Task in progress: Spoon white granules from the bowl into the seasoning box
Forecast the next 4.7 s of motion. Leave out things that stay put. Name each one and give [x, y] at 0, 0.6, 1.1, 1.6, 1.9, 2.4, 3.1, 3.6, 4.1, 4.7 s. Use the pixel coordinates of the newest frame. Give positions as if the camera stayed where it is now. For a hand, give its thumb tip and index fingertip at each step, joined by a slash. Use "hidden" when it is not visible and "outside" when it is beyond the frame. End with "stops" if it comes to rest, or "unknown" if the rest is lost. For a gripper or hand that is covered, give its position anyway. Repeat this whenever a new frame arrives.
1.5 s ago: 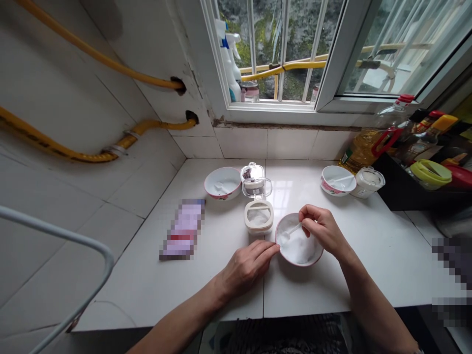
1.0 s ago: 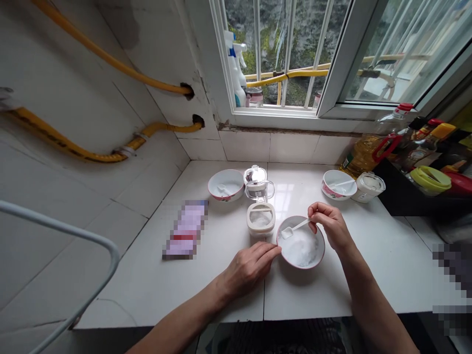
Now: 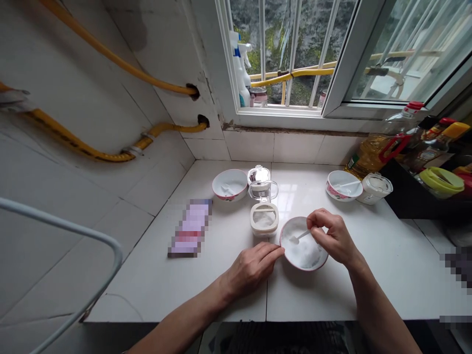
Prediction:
small white plastic spoon: [302, 235] [301, 232] [300, 226] [280, 219] [303, 225] [298, 233] [302, 229] [279, 218] [301, 232] [297, 231]
right hand: [315, 230]/[311, 235] [315, 223]/[313, 226] [316, 218]/[315, 219] [298, 227]/[289, 231] [318, 223]/[315, 229] [309, 228]/[306, 234] [316, 222]/[312, 225] [296, 223]/[291, 227] [316, 228]/[313, 234] [309, 227]/[306, 231]

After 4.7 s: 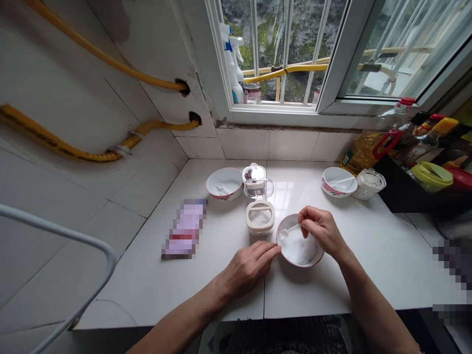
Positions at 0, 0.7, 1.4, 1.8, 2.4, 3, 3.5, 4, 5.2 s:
small white plastic spoon: [294, 228] [295, 219] [297, 216] [285, 208] [296, 219] [293, 234] [293, 232] [297, 226] [302, 231]
right hand: [306, 223]/[302, 228] [311, 212]/[309, 215] [314, 212]/[312, 213] [302, 213]/[300, 214] [312, 216]/[309, 219] [303, 227]/[300, 233] [303, 226]/[301, 231] [313, 218]/[310, 219] [316, 220]/[313, 225]

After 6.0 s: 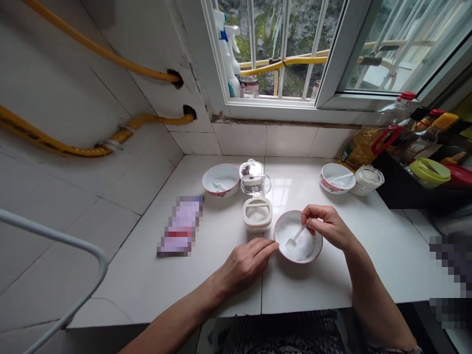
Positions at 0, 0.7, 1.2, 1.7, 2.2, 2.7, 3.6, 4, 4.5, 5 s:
small white plastic spoon: [298, 235] [298, 228] [274, 210] [285, 207] [299, 229] [296, 230] [295, 217] [272, 214] [293, 234] [296, 226]
right hand: [308, 223]/[304, 228] [309, 216]/[307, 218] [290, 214]/[286, 216] [304, 209]/[300, 206] [309, 219]/[303, 227] [308, 217]/[301, 224] [308, 206]/[306, 209] [290, 219]/[279, 222] [300, 227]/[297, 233] [308, 214]/[304, 217]

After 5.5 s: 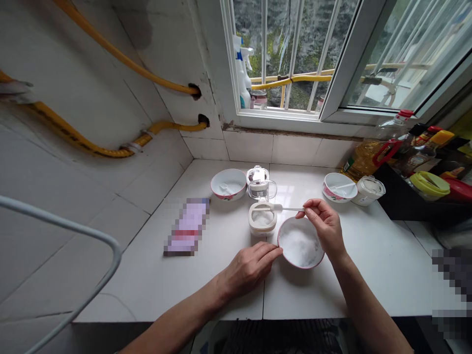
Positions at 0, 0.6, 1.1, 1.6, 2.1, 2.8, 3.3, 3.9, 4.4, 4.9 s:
small white plastic spoon: [289, 208] [300, 230] [297, 231] [296, 232] [298, 226] [300, 226] [295, 238] [296, 240] [300, 226] [280, 217]
right hand: [305, 208]/[304, 207] [309, 225]/[306, 231] [310, 223]/[306, 227] [308, 226]/[304, 232] [314, 218]/[312, 221] [315, 222]/[311, 229] [307, 231]/[304, 238] [309, 233]/[307, 240] [315, 219]/[313, 222] [299, 226]/[290, 230]

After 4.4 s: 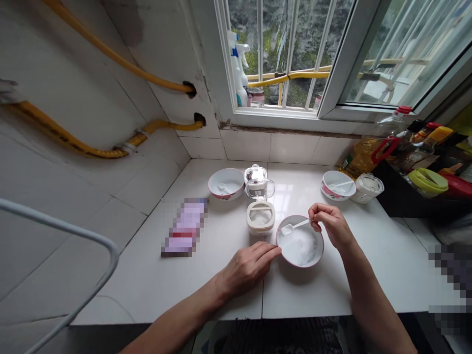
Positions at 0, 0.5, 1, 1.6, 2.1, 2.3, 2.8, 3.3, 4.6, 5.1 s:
small white plastic spoon: [298, 225] [278, 216] [296, 244] [301, 232] [274, 217] [284, 212] [275, 219] [302, 225] [299, 230] [295, 228]
right hand: [314, 218]/[312, 220] [297, 225]/[288, 229] [305, 235]/[302, 244] [315, 221]/[313, 226] [294, 223]/[284, 229] [303, 219]/[295, 218] [294, 225]/[284, 226] [314, 218]/[308, 223] [311, 220]/[305, 226] [307, 220]/[303, 224]

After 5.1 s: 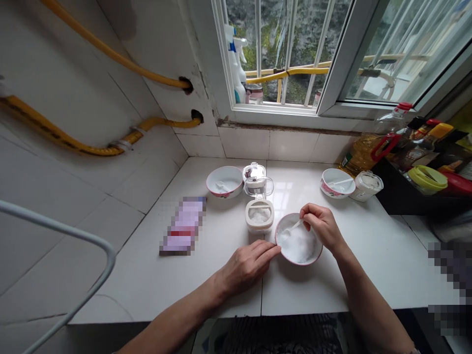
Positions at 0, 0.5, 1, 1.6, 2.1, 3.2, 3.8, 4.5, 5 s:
small white plastic spoon: [294, 226] [293, 227] [280, 208] [288, 207] [300, 230] [296, 219] [283, 215] [292, 230] [297, 221]
left hand: [267, 255]/[282, 249] [267, 255]/[281, 251] [267, 254]/[282, 249] [268, 252]/[282, 248] [280, 260]/[284, 246] [278, 264]/[283, 252] stops
right hand: [306, 218]/[302, 222] [304, 218]/[301, 223] [296, 211]/[294, 209] [304, 210]/[303, 209] [309, 223]/[304, 227] [310, 212]/[306, 213] [299, 219]/[294, 223] [303, 221]/[299, 224] [312, 211]/[308, 212]

